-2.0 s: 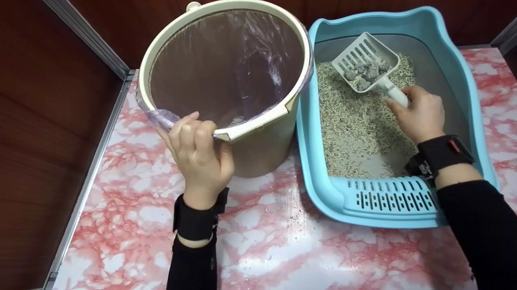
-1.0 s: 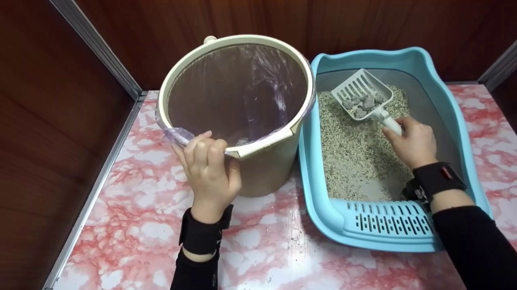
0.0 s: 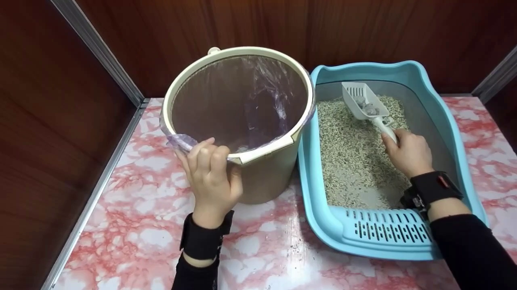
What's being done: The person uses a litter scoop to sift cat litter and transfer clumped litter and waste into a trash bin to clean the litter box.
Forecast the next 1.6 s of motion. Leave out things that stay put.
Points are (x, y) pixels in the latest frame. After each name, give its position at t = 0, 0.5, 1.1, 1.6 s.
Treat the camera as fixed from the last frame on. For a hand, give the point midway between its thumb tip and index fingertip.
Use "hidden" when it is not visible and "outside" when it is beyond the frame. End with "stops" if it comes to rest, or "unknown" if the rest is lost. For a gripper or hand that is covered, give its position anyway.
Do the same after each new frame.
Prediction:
right hand: (391, 136) (390, 133) (392, 132) (397, 125)

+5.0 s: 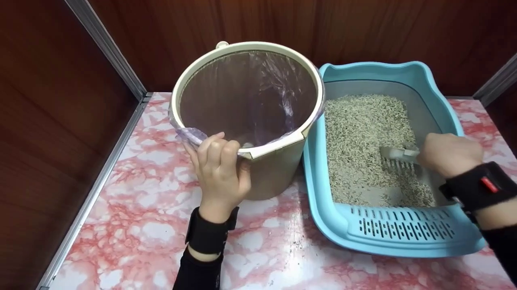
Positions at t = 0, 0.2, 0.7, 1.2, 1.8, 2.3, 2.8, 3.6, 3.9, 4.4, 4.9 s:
white slotted litter scoop: (399, 158) (392, 139) (397, 133) (395, 124) (389, 107) (387, 106) (374, 113) (373, 112) (375, 109) (377, 107) (381, 103)
right hand: (425, 164) (416, 148) (406, 150) (405, 144) (406, 131) (403, 130) (394, 140) (396, 136) stops

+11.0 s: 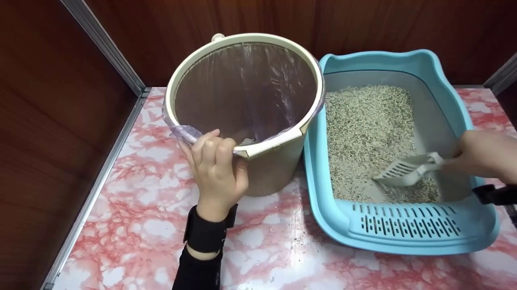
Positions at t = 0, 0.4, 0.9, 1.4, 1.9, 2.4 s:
white slotted litter scoop: (408, 170) (373, 147) (364, 131) (363, 130) (364, 128) (367, 113)
right hand: (452, 165) (401, 152) (383, 145) (383, 144) (388, 142) (392, 134)

